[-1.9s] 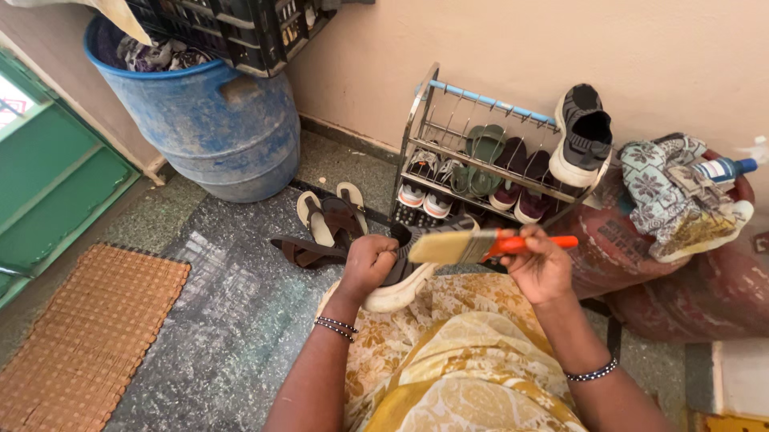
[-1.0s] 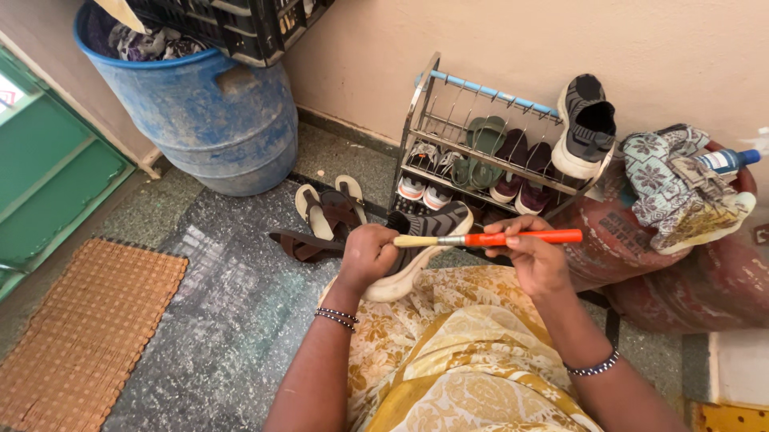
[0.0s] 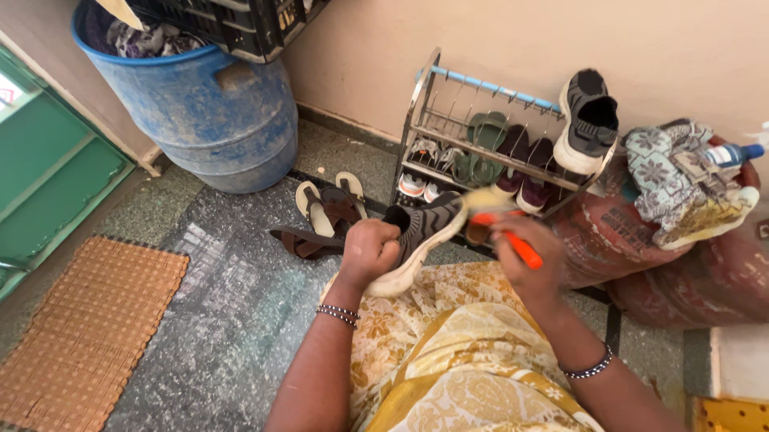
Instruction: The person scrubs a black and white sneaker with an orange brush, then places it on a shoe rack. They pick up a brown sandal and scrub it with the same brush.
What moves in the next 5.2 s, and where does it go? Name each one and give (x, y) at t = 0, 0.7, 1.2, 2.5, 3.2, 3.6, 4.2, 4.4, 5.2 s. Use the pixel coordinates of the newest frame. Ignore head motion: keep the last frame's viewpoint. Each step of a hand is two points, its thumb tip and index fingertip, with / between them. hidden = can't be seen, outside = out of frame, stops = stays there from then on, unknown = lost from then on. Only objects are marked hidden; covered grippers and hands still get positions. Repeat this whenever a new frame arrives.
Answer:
black and white sneaker: (416, 240) (416, 241) (413, 246) (422, 243) (427, 251) (412, 260) (418, 271) (419, 266) (413, 272)
orange-handled paintbrush: (499, 228) (501, 225) (492, 231) (473, 265) (504, 227) (478, 268) (490, 260) (483, 273) (489, 247)
left hand: (393, 242)/(389, 243) (394, 240)/(394, 240) (396, 243)/(390, 245) (393, 246)/(392, 245) (405, 254)/(403, 253) (403, 242)/(398, 249) (415, 243)/(416, 250) (415, 246)/(415, 249) (401, 226)/(416, 246)
right hand: (502, 236)/(499, 230) (510, 231)/(509, 225) (501, 244)/(497, 236) (501, 268)/(496, 258) (508, 232)/(506, 221) (509, 266)/(502, 257) (499, 271)/(492, 263) (508, 270)/(503, 261) (508, 250)/(501, 241)

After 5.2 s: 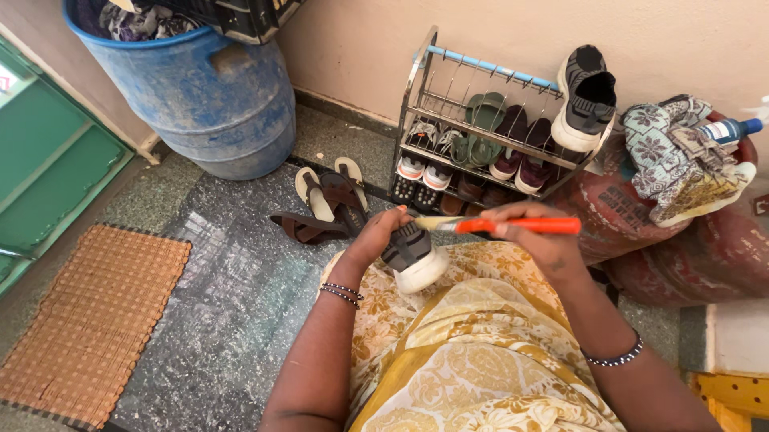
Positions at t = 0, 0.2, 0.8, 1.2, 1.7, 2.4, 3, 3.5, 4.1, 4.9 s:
black and white sneaker: (412, 252) (410, 243) (413, 254) (414, 255) (414, 255) (415, 254) (417, 256) (426, 219) (442, 192) (448, 204)
orange-handled paintbrush: (487, 224) (483, 244) (483, 227) (494, 225) (519, 212) (493, 231) (481, 234) (533, 210) (515, 228) (487, 248)
left hand: (400, 207)/(415, 227) (400, 207)/(415, 227) (401, 207)/(414, 225) (405, 213)/(416, 233) (408, 217)/(410, 231) (411, 216)/(410, 231) (411, 214)/(416, 229) (407, 227)/(412, 227) (421, 236)/(436, 225) (427, 228)/(426, 227)
right hand: (506, 226)/(499, 218) (520, 226)/(507, 219) (495, 228)/(491, 220) (509, 225)/(503, 217) (518, 220)/(526, 207) (496, 244)/(500, 223) (486, 244)/(490, 234) (520, 213)/(521, 203) (450, 206)/(475, 182) (441, 231)/(451, 226)

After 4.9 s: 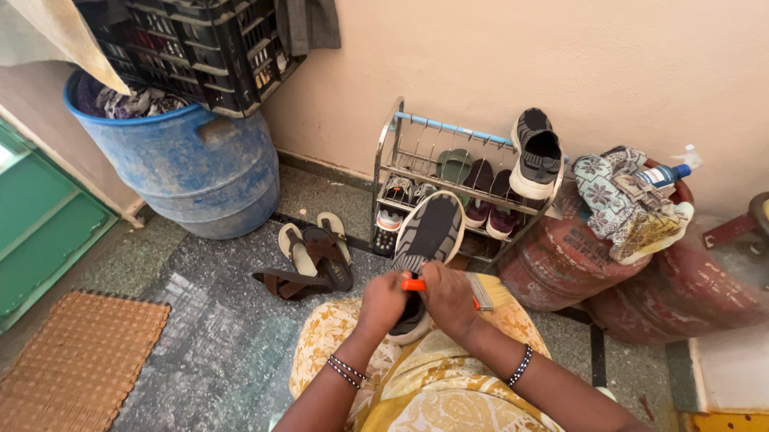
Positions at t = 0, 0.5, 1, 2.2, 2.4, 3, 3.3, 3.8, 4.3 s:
black and white sneaker: (423, 252) (398, 245) (392, 248) (399, 256) (403, 255) (395, 246) (394, 248) (398, 253) (404, 253)
orange-handled paintbrush: (461, 292) (431, 289) (513, 243) (473, 245) (479, 241) (450, 271) (477, 251) (494, 228) (430, 319)
left hand: (407, 276)/(406, 275) (375, 259)/(388, 254) (377, 257)/(383, 257) (381, 265)/(386, 258) (380, 264)/(386, 259) (370, 258)/(381, 256) (370, 259)/(381, 253) (366, 259)/(381, 258) (365, 261)/(378, 262)
right hand: (417, 278)/(427, 273) (417, 295)/(407, 275) (522, 249)/(518, 235) (486, 270)/(484, 260) (488, 272)/(490, 266) (469, 286)/(465, 278) (488, 267)/(486, 260) (493, 262)/(489, 250) (451, 331)/(442, 325)

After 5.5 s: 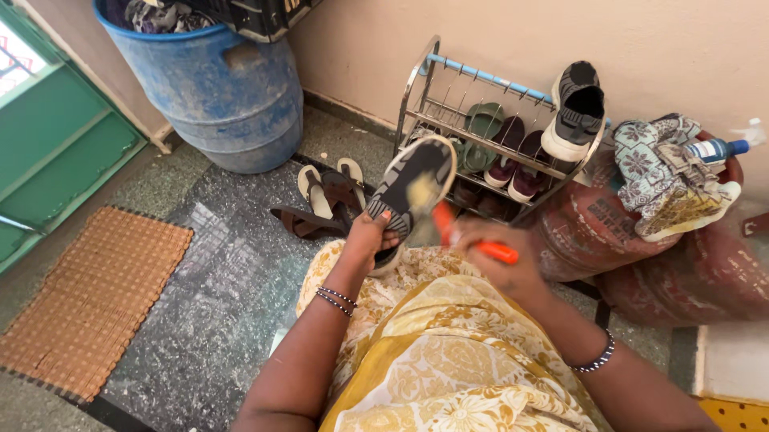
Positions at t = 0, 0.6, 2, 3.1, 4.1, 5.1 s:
black and white sneaker: (406, 198) (412, 200) (408, 191) (404, 187) (401, 188) (392, 183)
orange-handled paintbrush: (454, 228) (466, 208) (515, 191) (459, 211) (463, 200) (470, 170)
left hand: (388, 214)/(391, 214) (392, 222)/(394, 218) (376, 203)/(385, 202) (377, 212)/(368, 216) (392, 217)/(379, 217) (375, 209)/(372, 211)
right hand: (471, 249)/(465, 243) (476, 241)/(468, 233) (520, 218)/(522, 212) (475, 231)/(470, 222) (469, 223)/(469, 212) (480, 194)/(478, 184)

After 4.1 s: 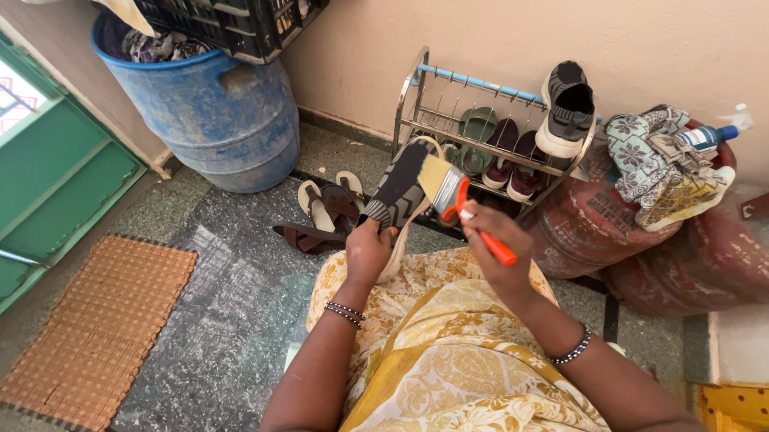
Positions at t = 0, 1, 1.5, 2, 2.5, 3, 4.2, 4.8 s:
black and white sneaker: (400, 199) (391, 195) (395, 196) (380, 194) (380, 196) (387, 188) (390, 196) (387, 199)
orange-handled paintbrush: (461, 206) (466, 177) (429, 234) (424, 245) (427, 208) (423, 255) (426, 251) (441, 209)
left hand: (393, 228)/(381, 229) (376, 221)/(373, 224) (378, 218)/(374, 222) (355, 210)/(359, 224) (368, 210)/(365, 223) stops
right hand: (469, 229)/(468, 218) (477, 199)/(475, 190) (444, 255)/(436, 248) (434, 253)/(429, 247) (440, 228)/(437, 220) (451, 254)/(442, 247) (445, 254)/(440, 246) (452, 230)/(448, 223)

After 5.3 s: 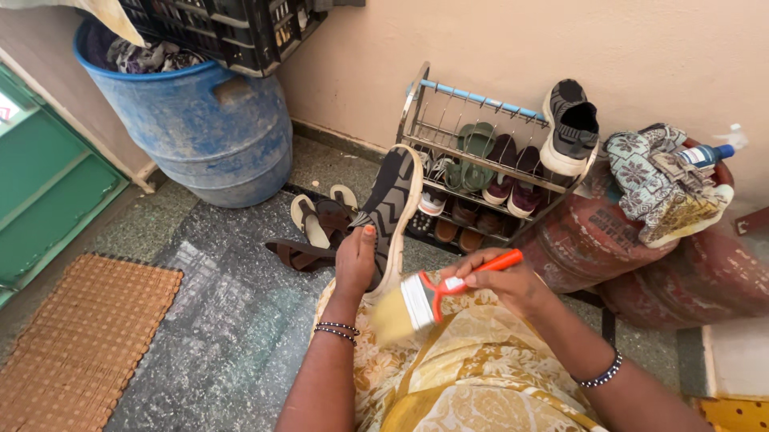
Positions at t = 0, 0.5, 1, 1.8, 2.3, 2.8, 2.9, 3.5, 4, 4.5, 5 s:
black and white sneaker: (389, 214) (396, 219) (400, 206) (402, 218) (409, 221) (406, 207) (400, 201) (394, 208) (387, 224) (393, 221) (380, 220)
orange-handled paintbrush: (442, 292) (487, 194) (455, 226) (483, 206) (501, 201) (474, 238) (494, 214) (480, 228) (456, 262) (496, 222) (477, 216)
left hand: (368, 228)/(369, 241) (378, 232)/(375, 244) (381, 232)/(379, 244) (388, 237)/(387, 245) (399, 243)/(386, 253) (398, 238)/(389, 247) (395, 238)/(384, 250) (375, 235)/(383, 231) (379, 240)/(381, 229) (370, 236)/(379, 227) (344, 233)/(366, 219)
right hand: (472, 279)/(462, 275) (489, 224)/(486, 213) (471, 238)/(468, 222) (491, 232)/(489, 217) (498, 236)/(497, 226) (490, 252)/(487, 241) (504, 240)/(505, 231) (499, 257)/(504, 256) (479, 282)/(486, 276) (496, 252)/(500, 253) (493, 241)/(497, 240)

